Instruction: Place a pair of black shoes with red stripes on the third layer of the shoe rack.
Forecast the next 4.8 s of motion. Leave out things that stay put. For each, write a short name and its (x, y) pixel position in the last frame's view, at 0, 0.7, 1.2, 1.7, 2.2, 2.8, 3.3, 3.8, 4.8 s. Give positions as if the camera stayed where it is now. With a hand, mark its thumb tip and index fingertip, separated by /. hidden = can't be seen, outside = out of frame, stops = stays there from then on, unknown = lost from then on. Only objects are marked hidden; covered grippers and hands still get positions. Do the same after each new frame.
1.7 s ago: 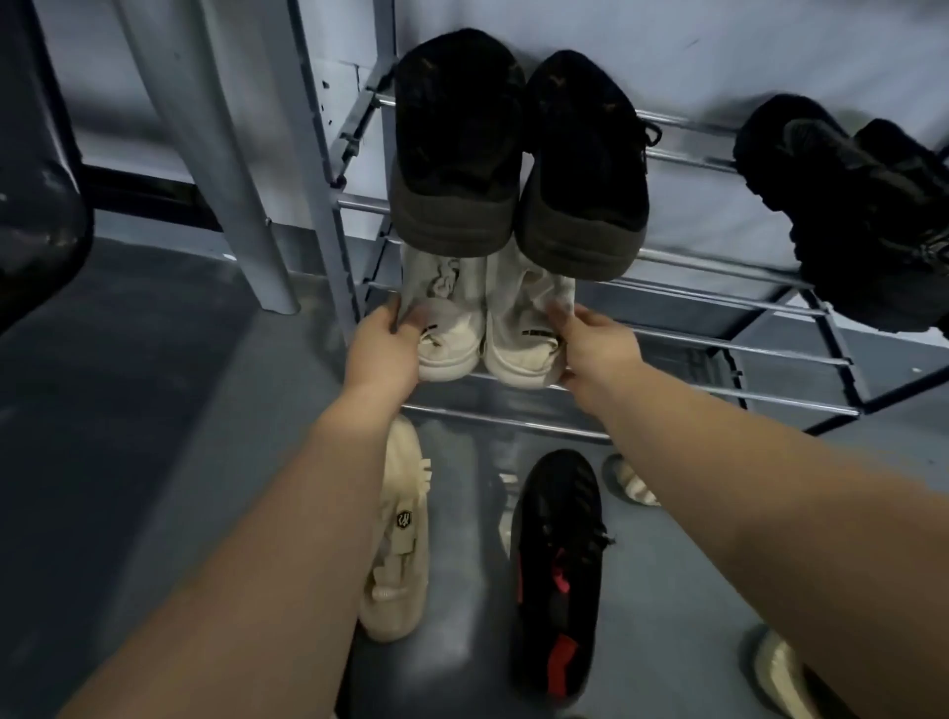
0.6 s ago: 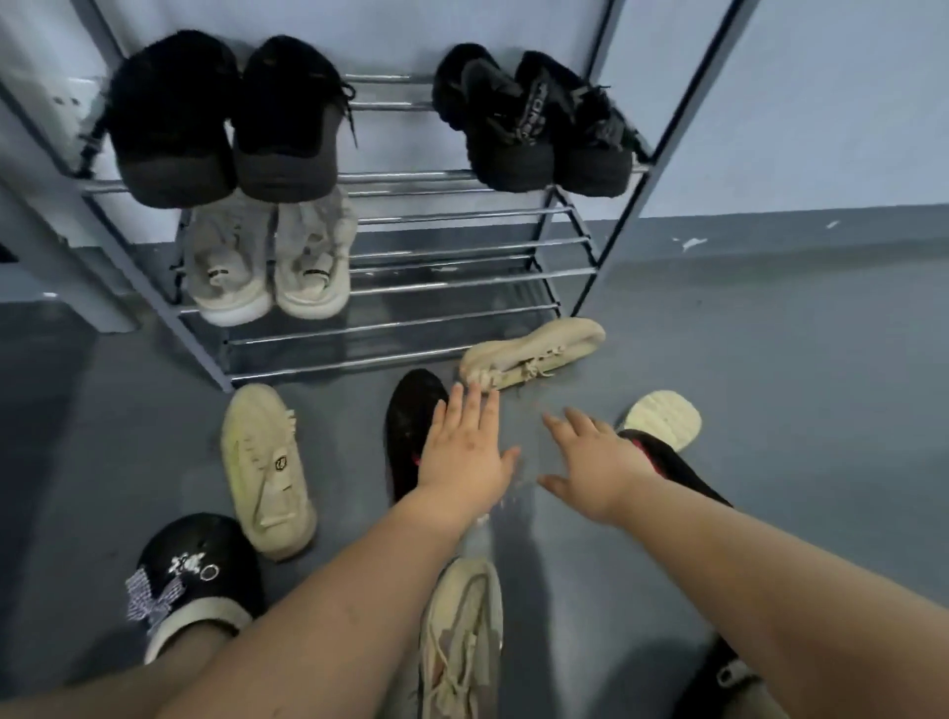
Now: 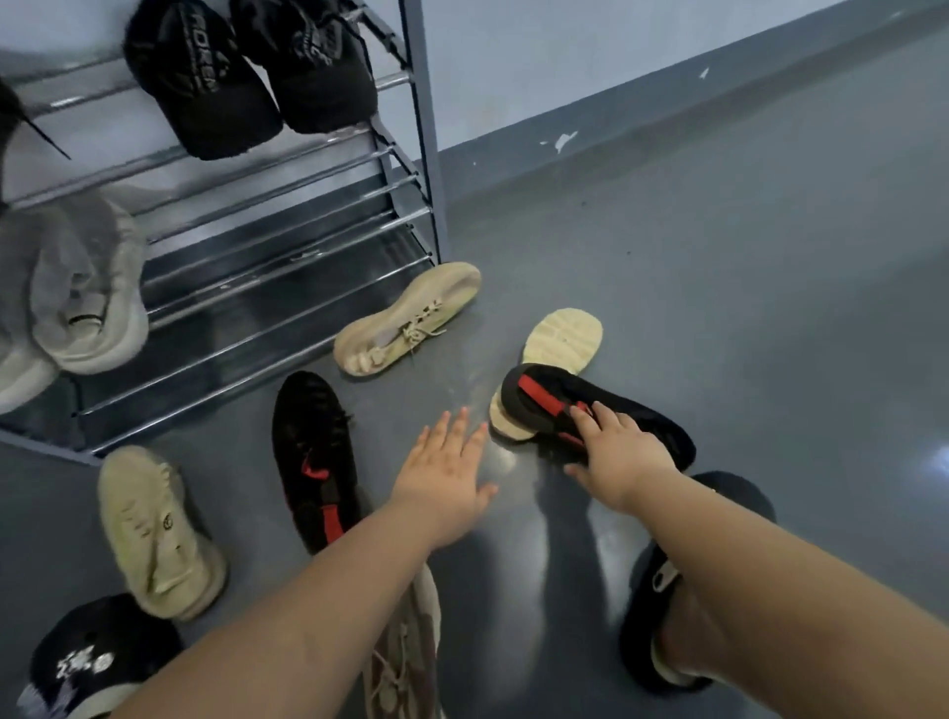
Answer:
black shoe with red stripes: (316, 460) (316, 460) (316, 460) (316, 460) (316, 460) (309, 463) (318, 460) (312, 464) (259, 341)
black shoe with red stripes: (601, 415) (597, 438) (577, 460) (427, 407) (374, 437) (391, 419) (397, 421) (391, 423) (365, 307)
left hand: (496, 473)/(483, 409) (535, 380)/(503, 367) (509, 412)/(488, 424) (309, 480)/(332, 495) (287, 531)/(325, 533) (312, 508)/(303, 537) (341, 497)/(328, 523) (323, 494)/(320, 510) (264, 369)/(264, 382)
right hand: (561, 457)/(573, 397) (553, 382)/(571, 360) (532, 403)/(545, 412) (395, 434)/(476, 418) (288, 499)/(312, 509) (360, 494)/(376, 462) (375, 486)/(395, 453) (376, 470)/(389, 442) (358, 346)/(358, 340)

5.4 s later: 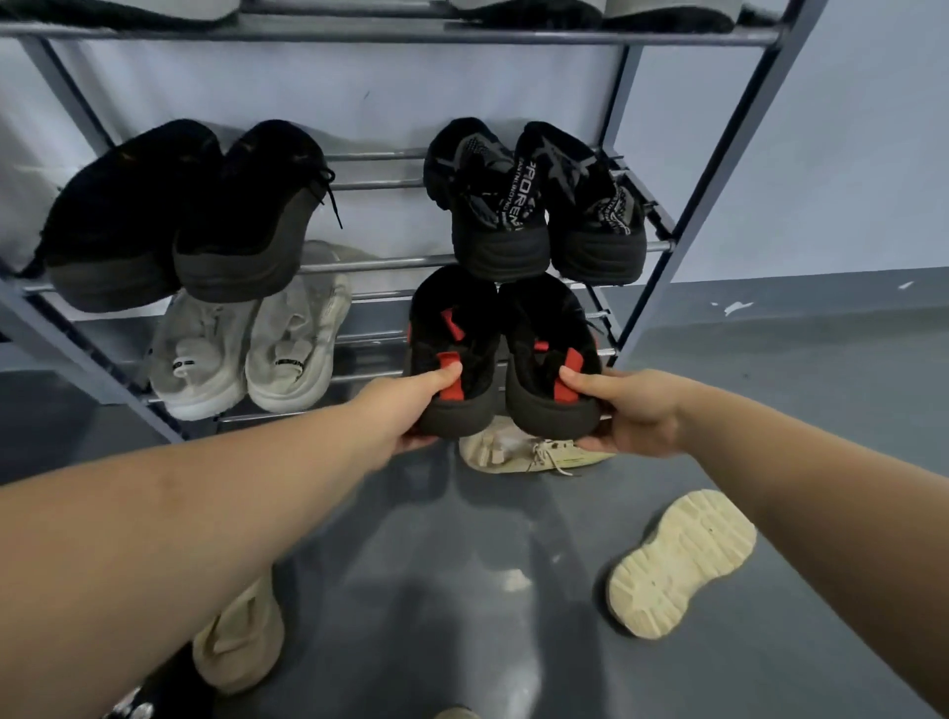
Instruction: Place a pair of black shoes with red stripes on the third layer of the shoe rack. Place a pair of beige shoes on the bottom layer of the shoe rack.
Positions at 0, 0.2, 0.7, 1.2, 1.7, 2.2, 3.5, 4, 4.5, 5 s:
black shoe with red stripes: (454, 344) (471, 331) (473, 325) (470, 318) stops
black shoe with red stripes: (550, 348) (557, 333) (552, 328) (554, 324) stops
beige sneaker with pink-grey panels: (681, 562) (681, 562) (681, 562) (681, 562) (681, 562) (686, 558) (630, 518) (627, 519) (636, 512) (711, 541)
beige knit shoe with yellow marking: (534, 451) (534, 451) (534, 451) (534, 451) (534, 451) (534, 451) (534, 451) (546, 437) (555, 457) (594, 504)
left hand: (466, 363)/(450, 382) (485, 335)/(469, 358) (495, 334)/(462, 347) (433, 356)/(393, 381) (621, 481)/(571, 495) (652, 566)/(629, 569) (540, 469)/(489, 451) (511, 455)/(477, 419) (527, 481)/(482, 456) (585, 513)/(572, 515)
right hand: (556, 381)/(557, 388) (558, 345)/(559, 351) (555, 327)/(561, 329) (582, 337)/(612, 345) (662, 411)/(693, 411) (695, 549)/(716, 575) (595, 526)/(594, 528) (590, 528)/(589, 533) (603, 516)/(601, 520) (687, 548)/(688, 545)

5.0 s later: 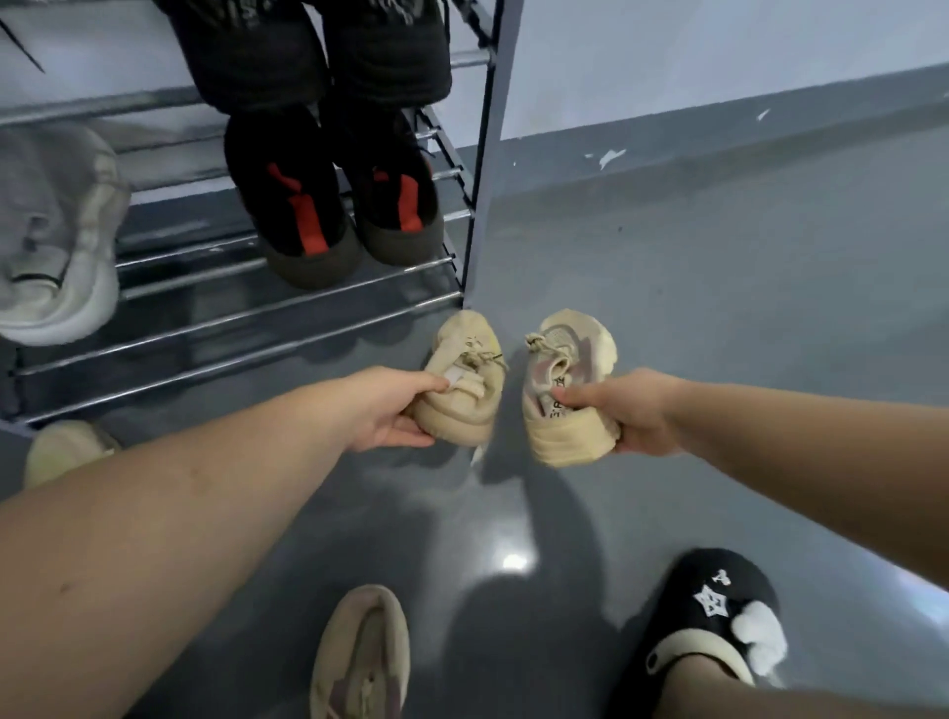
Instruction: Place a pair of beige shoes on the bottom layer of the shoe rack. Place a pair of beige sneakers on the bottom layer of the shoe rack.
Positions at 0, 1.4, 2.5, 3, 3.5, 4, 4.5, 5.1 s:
beige sneaker with pink-grey panels: (568, 385) (330, 484) (359, 494) (365, 502) (365, 502) (365, 502) (365, 502) (371, 481)
beige sneaker with pink-grey panels: (360, 664) (360, 664) (360, 664) (360, 664) (382, 669) (360, 644) (360, 636) (345, 511)
beige knit shoe with yellow marking: (464, 377) (261, 505) (245, 529) stops
left hand: (452, 386)/(446, 391) (242, 570)/(247, 562) (249, 584)/(249, 562) outside/(280, 716) outside (310, 680)/(315, 663) (293, 687)/(322, 676) (311, 610)/(325, 595)
right hand: (547, 397)/(553, 394) (319, 513)/(340, 490) (361, 568)/(407, 515) (362, 678)/(409, 638) (360, 718)/outside (354, 681)/(381, 640) (331, 706)/outside (357, 535)/(367, 532)

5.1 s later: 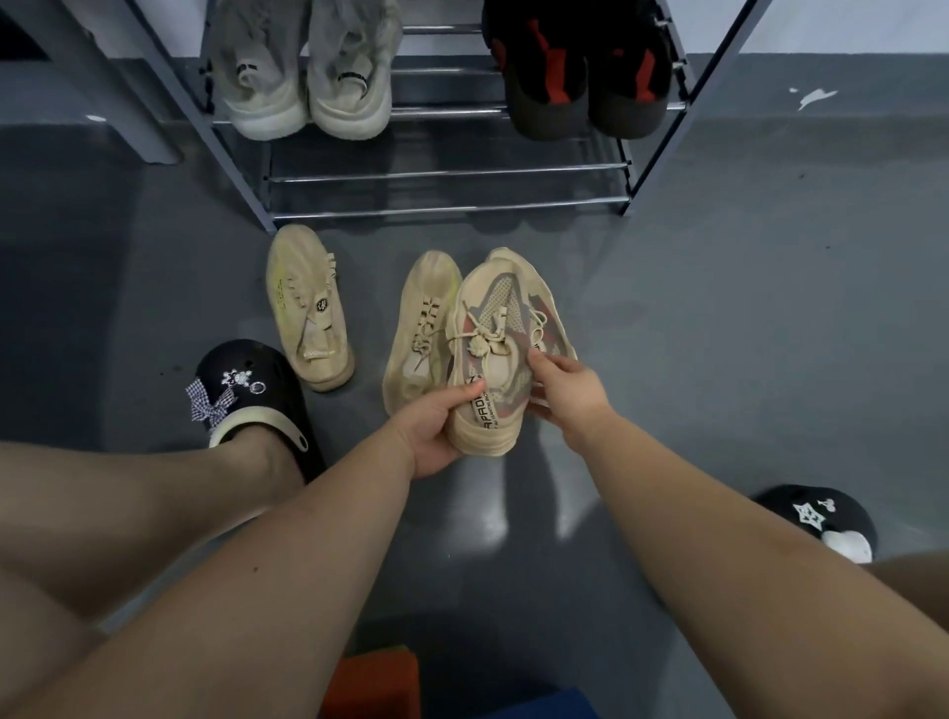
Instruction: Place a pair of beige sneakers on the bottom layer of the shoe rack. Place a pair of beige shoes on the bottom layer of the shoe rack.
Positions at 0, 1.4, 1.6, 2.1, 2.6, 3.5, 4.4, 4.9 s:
beige sneaker with pink-grey panels: (540, 319) (511, 272) (486, 220) (433, 219) (388, 195) (373, 198) (368, 179) (368, 179)
beige sneaker with pink-grey panels: (488, 356) (415, 265) (389, 229) (351, 237) (314, 204) (306, 189) stops
beige knit shoe with yellow marking: (421, 331) (421, 331) (421, 331) (421, 331) (421, 331) (421, 331) (473, 361) (491, 360)
beige knit shoe with yellow marking: (308, 307) (308, 307) (308, 307) (308, 307) (308, 307) (308, 307) (410, 359) (423, 361)
left hand: (489, 388)/(503, 379) (443, 301)/(449, 293) (414, 256)/(415, 257) (378, 273)/(386, 272) (332, 235)/(338, 226) (288, 203)/(270, 222) (395, 399)/(380, 347) (441, 415)/(429, 414)
right hand: (527, 351)/(525, 359) (502, 307)/(490, 311) (479, 255)/(467, 263) (430, 248)/(423, 255) (381, 210)/(381, 215) (357, 192)/(396, 204) (496, 370)/(505, 386) (493, 408)/(508, 420)

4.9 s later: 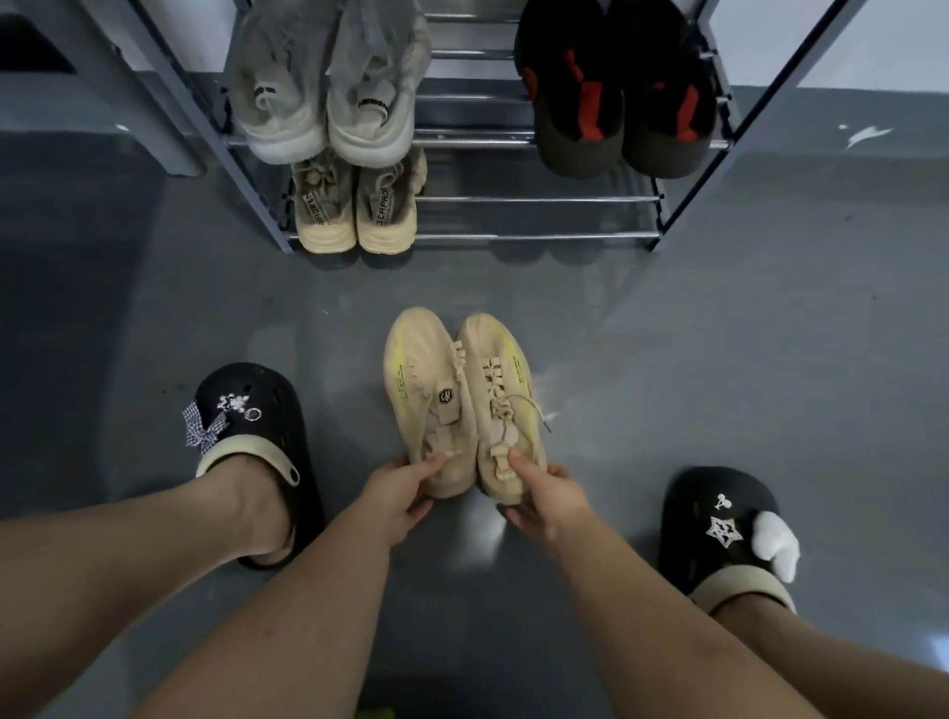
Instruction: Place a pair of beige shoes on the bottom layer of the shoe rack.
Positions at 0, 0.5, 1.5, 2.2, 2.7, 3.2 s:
beige knit shoe with yellow marking: (503, 406) (523, 362) (566, 254) (592, 240) (590, 248) (595, 237)
beige knit shoe with yellow marking: (430, 400) (442, 373) (490, 235) (536, 211) stops
left hand: (445, 458)/(433, 454) (453, 436)/(449, 416) (503, 277)/(496, 282) (535, 240)/(532, 241) (539, 232)/(520, 235) (535, 225)/(520, 225)
right hand: (502, 454)/(517, 467) (531, 400)/(535, 413) (583, 262)/(569, 281) (605, 231)/(595, 243) (605, 232)/(593, 254) (603, 231)/(614, 236)

